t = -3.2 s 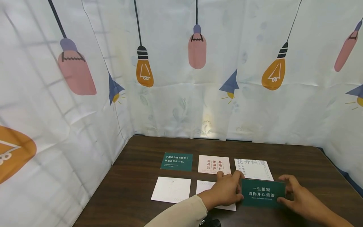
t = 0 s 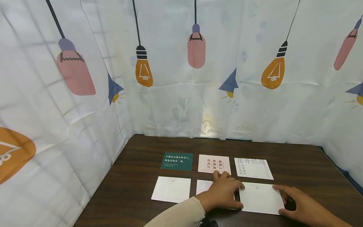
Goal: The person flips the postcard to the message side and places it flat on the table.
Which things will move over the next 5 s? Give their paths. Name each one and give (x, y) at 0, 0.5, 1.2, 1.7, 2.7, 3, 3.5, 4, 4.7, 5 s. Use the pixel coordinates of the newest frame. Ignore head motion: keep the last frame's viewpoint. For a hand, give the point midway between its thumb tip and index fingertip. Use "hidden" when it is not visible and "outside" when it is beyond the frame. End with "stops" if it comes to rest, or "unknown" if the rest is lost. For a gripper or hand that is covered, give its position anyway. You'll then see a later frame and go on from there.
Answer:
left hand: (240, 200) (241, 201) (241, 197) (231, 192) (213, 183) (209, 181) (201, 177) (195, 175) (185, 172) (180, 170)
right hand: (273, 202) (274, 204) (272, 203) (262, 193) (245, 181) (242, 178) (233, 175) (228, 173) (221, 171) (217, 169)

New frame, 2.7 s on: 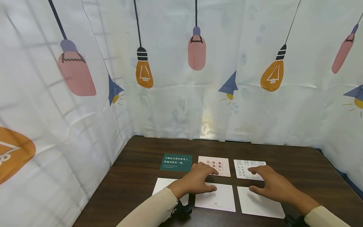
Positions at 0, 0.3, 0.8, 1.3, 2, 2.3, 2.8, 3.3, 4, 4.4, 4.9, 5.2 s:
left hand: (213, 184) (209, 183) (201, 178) (194, 177) (185, 173) (180, 171) (173, 168) (167, 165) (161, 162) (158, 161) stops
right hand: (245, 182) (241, 179) (233, 176) (227, 175) (221, 172) (217, 171) (211, 168) (205, 167) (197, 166) (193, 165) (188, 165) (186, 164)

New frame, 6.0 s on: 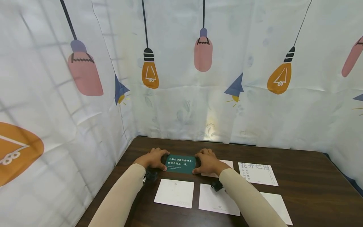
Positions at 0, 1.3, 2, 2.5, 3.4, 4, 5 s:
right hand: (188, 165) (187, 165) (188, 162) (190, 158) (192, 165) stops

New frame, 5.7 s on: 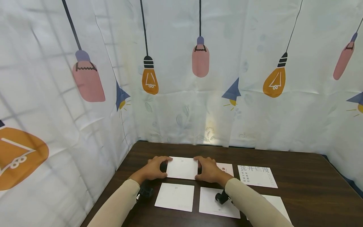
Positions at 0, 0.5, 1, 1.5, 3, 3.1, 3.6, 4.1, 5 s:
left hand: (164, 169) (163, 169) (162, 170) (163, 169) (183, 169) (184, 169) (188, 169) (191, 170) (197, 170)
right hand: (188, 170) (187, 171) (187, 171) (189, 171) (204, 172) (205, 172) (212, 172) (216, 172) (224, 173)

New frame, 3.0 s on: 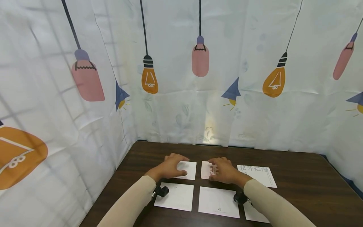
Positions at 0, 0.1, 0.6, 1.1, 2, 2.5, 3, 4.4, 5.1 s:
left hand: (182, 168) (183, 168) (187, 169) (191, 170) (197, 170) (198, 171) (198, 171) (198, 167) (196, 173)
right hand: (204, 172) (205, 171) (211, 172) (215, 172) (223, 173) (225, 174) (225, 175) (228, 170) (227, 176)

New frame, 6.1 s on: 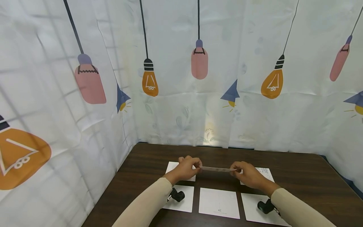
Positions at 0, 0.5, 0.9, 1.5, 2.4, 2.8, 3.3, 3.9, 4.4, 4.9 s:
left hand: (196, 171) (196, 171) (197, 171) (200, 173) (200, 174) (201, 174) (200, 173) (204, 174) (212, 175) (220, 176)
right hand: (226, 175) (228, 174) (228, 173) (226, 174) (225, 177) (225, 178) (225, 179) (231, 178) (239, 177) (248, 177)

